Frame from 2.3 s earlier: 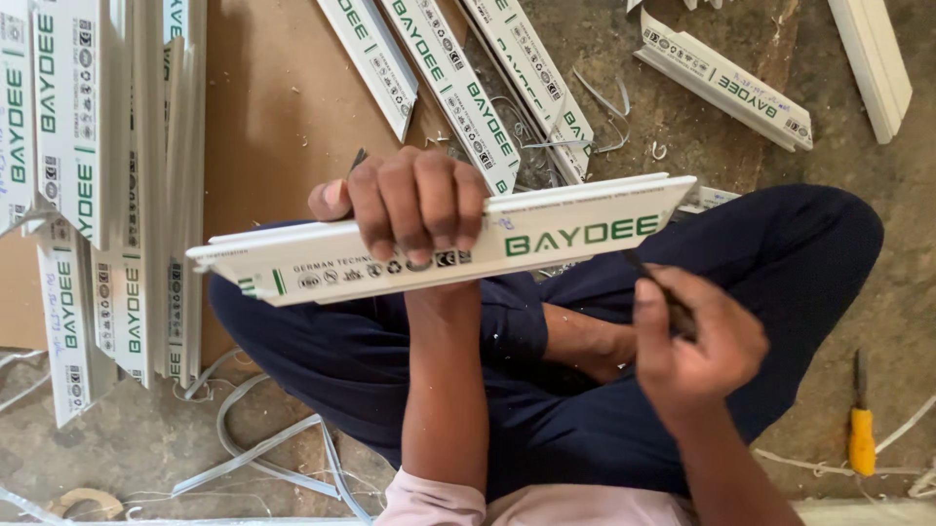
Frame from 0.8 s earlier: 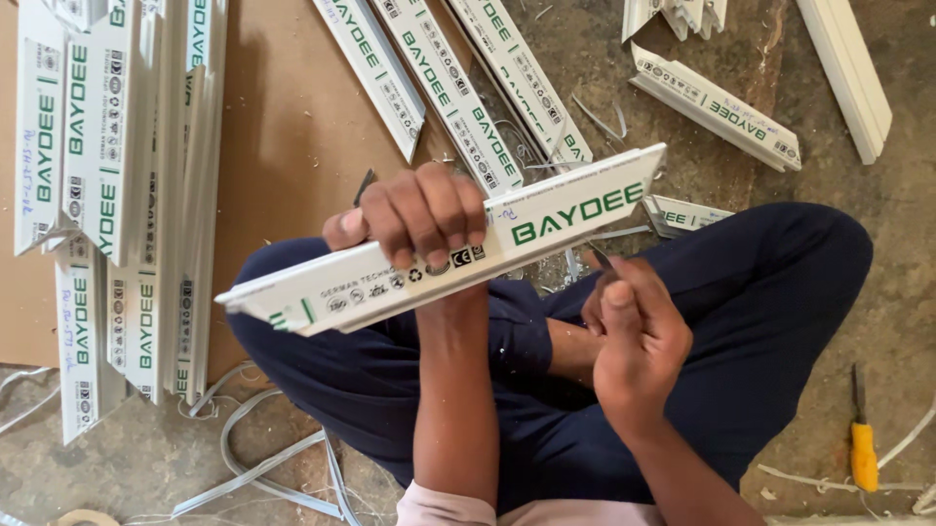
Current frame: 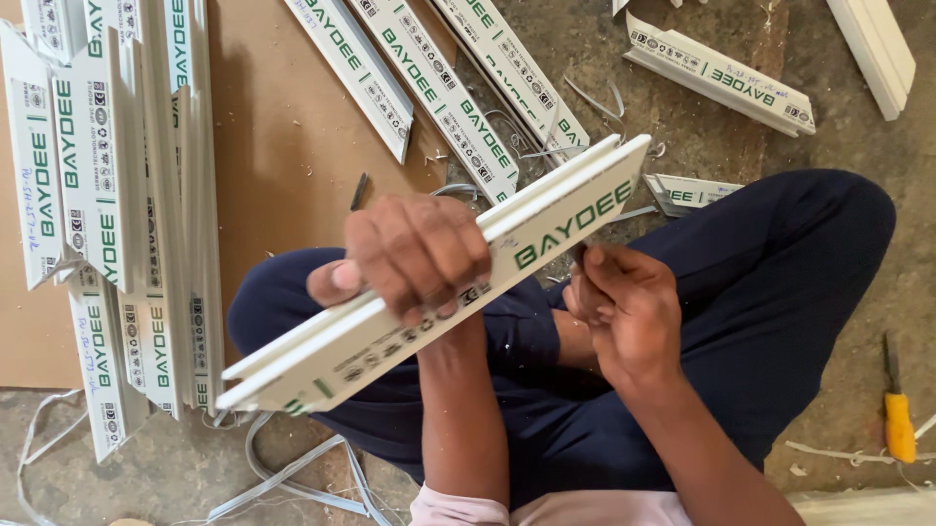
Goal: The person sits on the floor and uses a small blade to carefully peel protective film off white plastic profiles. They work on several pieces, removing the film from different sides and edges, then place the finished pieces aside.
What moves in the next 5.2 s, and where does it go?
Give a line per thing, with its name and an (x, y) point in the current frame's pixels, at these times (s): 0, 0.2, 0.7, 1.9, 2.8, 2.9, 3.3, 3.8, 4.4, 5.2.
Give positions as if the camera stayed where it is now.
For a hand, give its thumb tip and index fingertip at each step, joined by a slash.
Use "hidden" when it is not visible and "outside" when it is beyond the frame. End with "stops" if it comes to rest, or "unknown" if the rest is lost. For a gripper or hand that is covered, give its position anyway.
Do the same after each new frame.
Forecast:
short white BAYDEE profile: (443, 281) (449, 265) (432, 270) (416, 272) (418, 294) (420, 287) (423, 298) (413, 300) (417, 295) (428, 292)
small metal blade: (581, 256) (581, 250) (563, 276) (595, 273) (688, 308) (685, 306) (628, 310) (645, 296) (634, 304) (630, 311)
left hand: (343, 271)/(419, 317) (355, 250)/(425, 294) (321, 260)/(383, 307) (330, 215)/(384, 277) (304, 228)/(338, 304) (311, 224)/(345, 300) (318, 246)/(360, 315) (312, 248)/(359, 317) (311, 241)/(357, 311) (314, 240)/(370, 309)
right hand: (599, 250)/(586, 290) (615, 243)/(599, 274) (575, 285)/(558, 309) (615, 267)/(621, 260) (654, 290)/(662, 276) (657, 303)/(671, 290) (593, 328)/(608, 305) (604, 294)/(605, 304) (583, 306)/(586, 300) (647, 314)/(613, 287)

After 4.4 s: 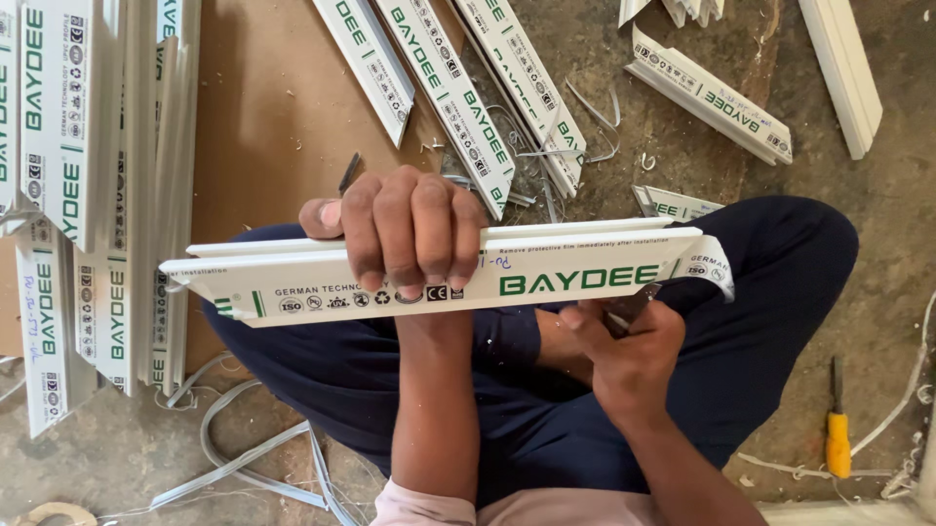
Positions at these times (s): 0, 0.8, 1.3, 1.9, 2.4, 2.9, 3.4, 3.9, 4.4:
short white BAYDEE profile: (434, 273) (445, 272) (452, 271) (434, 253) (458, 239) (440, 232) (440, 215) (450, 215) (447, 217)
small metal blade: (629, 308) (629, 314) (535, 292) (565, 272) (497, 298) (451, 296) (487, 294) (516, 293) (560, 291)
left hand: (329, 206)/(371, 284) (331, 205)/(383, 284) (381, 194)/(438, 267) (378, 173)/(427, 240) (409, 163)/(457, 230) (427, 167)/(483, 229) (446, 166)/(486, 223) (446, 156)/(483, 213) (429, 147)/(466, 209)
right hand: (579, 307)/(582, 301) (647, 317)/(613, 289) (556, 309)/(559, 291) (596, 289)/(595, 276) (523, 319)/(525, 286) (480, 303)/(475, 276) (501, 300)/(494, 273) (532, 297)/(528, 277) (574, 298)/(575, 284)

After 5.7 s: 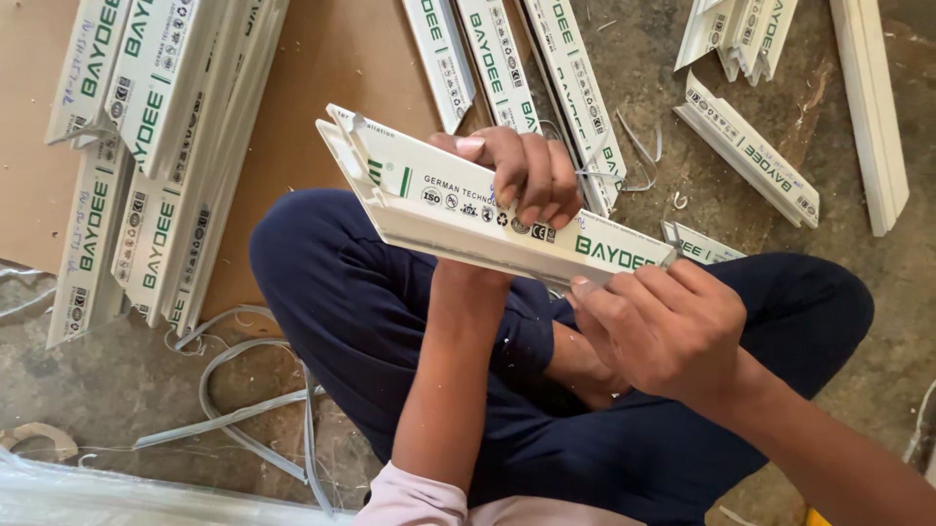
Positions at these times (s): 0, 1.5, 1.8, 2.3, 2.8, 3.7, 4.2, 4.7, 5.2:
short white BAYDEE profile: (494, 207) (461, 236) (459, 237) (449, 244) (468, 233) (432, 237) (465, 219) (467, 219) (455, 222)
small metal blade: (562, 288) (586, 294) (575, 281) (585, 284) (595, 287) (639, 262) (584, 285) (582, 279) (610, 293)
left hand: (470, 139)/(495, 201) (383, 156)/(420, 224) (397, 156)/(437, 225) (391, 154)/(431, 228) (419, 145)/(460, 210) (396, 142)/(440, 217) (423, 143)/(455, 202) (440, 144)/(478, 204) (415, 141)/(450, 206)
right hand: (578, 290)/(589, 281) (586, 301)/(612, 300) (595, 291)/(607, 279) (657, 252)/(677, 265) (610, 298)/(622, 286) (647, 269)/(655, 268) (607, 295)/(614, 284) (609, 290)/(607, 279) (636, 284)/(642, 274)

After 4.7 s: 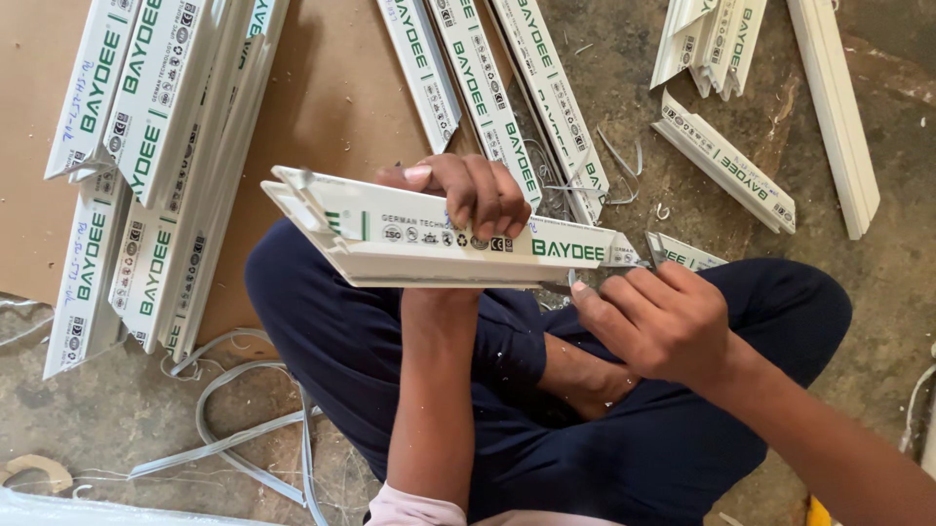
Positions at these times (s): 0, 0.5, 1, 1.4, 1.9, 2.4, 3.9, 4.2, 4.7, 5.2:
short white BAYDEE profile: (446, 235) (434, 238) (444, 255) (443, 262) (463, 258) (454, 261) (458, 222) (464, 229) (356, 262) (404, 255)
small metal blade: (560, 288) (588, 301) (615, 313) (607, 296) (568, 291) (612, 298) (557, 293) (550, 293) stops
left hand: (417, 166)/(456, 221) (393, 164)/(429, 224) (371, 185)/(405, 249) (371, 188)/(407, 254) (414, 182)/(454, 244) (387, 190)/(432, 247) (449, 160)/(477, 218) (452, 163)/(488, 230) (299, 178)/(364, 250) (360, 179)/(403, 246)
right hand: (586, 297)/(584, 287) (614, 291)/(619, 281) (611, 317)/(626, 310) (613, 300)/(631, 297) (595, 293)/(602, 290) (621, 297)/(634, 293) (589, 306)/(577, 283) (588, 300)/(574, 280) (644, 289)/(640, 277) (585, 298)/(579, 285)

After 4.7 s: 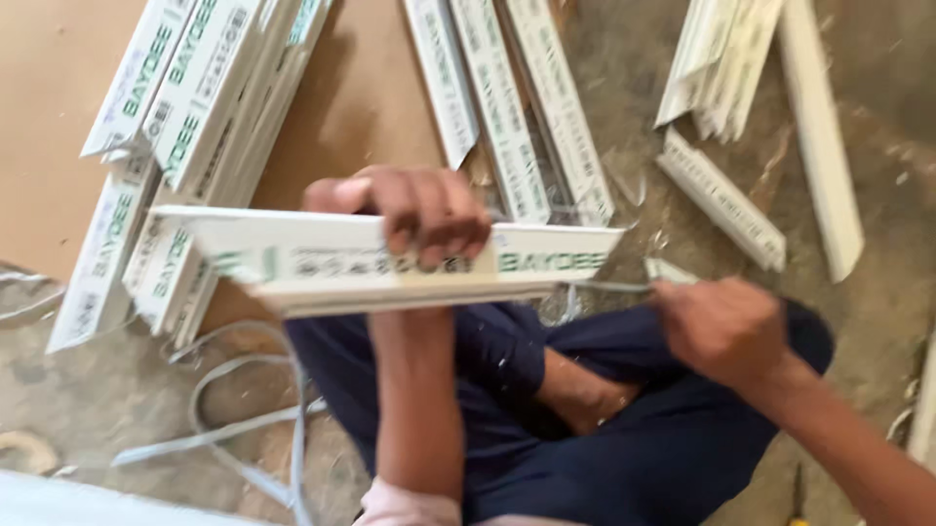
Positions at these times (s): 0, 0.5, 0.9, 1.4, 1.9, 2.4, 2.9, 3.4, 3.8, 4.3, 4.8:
short white BAYDEE profile: (395, 260) (443, 255) (455, 263) (487, 270) (500, 283) (508, 280) (507, 274) (502, 286) (501, 311) (533, 268) (581, 288)
small metal blade: (565, 305) (565, 303) (639, 287) (575, 318) (585, 302) (576, 315) (613, 276) (573, 309) (599, 294) hidden hidden
left hand: (349, 178)/(403, 249) (403, 183)/(439, 247) (389, 185)/(426, 253) (395, 210)/(428, 282) (415, 231)/(456, 299) (396, 228)/(438, 295) (394, 225)/(439, 290) (399, 229)/(447, 292) (387, 249)/(428, 313) (382, 219)/(416, 285) (405, 214)/(429, 252)
right hand: (655, 306)/(651, 294) (602, 309)/(597, 297) (654, 284)/(659, 284) (586, 322)/(597, 312) (607, 313)/(619, 314) (593, 328)/(589, 310) (620, 290)/(628, 281) (584, 329)/(586, 305) (598, 307)/(603, 291) (577, 281)/(551, 270) (566, 306)/(551, 319)

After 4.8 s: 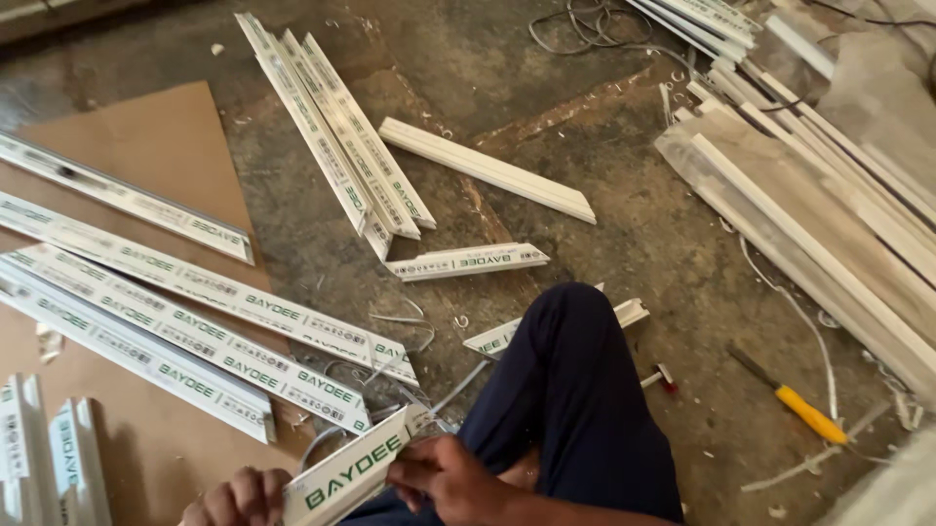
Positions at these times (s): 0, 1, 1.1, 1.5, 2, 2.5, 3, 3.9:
short white BAYDEE profile: (348, 470) (429, 366) (426, 370) (418, 308) (381, 135) stops
short white BAYDEE profile with curled film: (468, 262) (468, 262) (468, 262) (468, 262) (468, 262) (432, 280) (446, 260) (512, 297)
left hand: outside (429, 430)/(422, 422) (432, 426)/(422, 432) (409, 426)/(403, 438) (435, 436)/(408, 427) (428, 457)/(417, 454) stops
right hand: (391, 468)/(394, 486) (435, 419)/(443, 386) (434, 417)/(444, 385) (433, 345)/(447, 317) (387, 217)/(398, 193) (465, 290)/(452, 270) (463, 267)/(447, 259) (489, 298)/(474, 289)

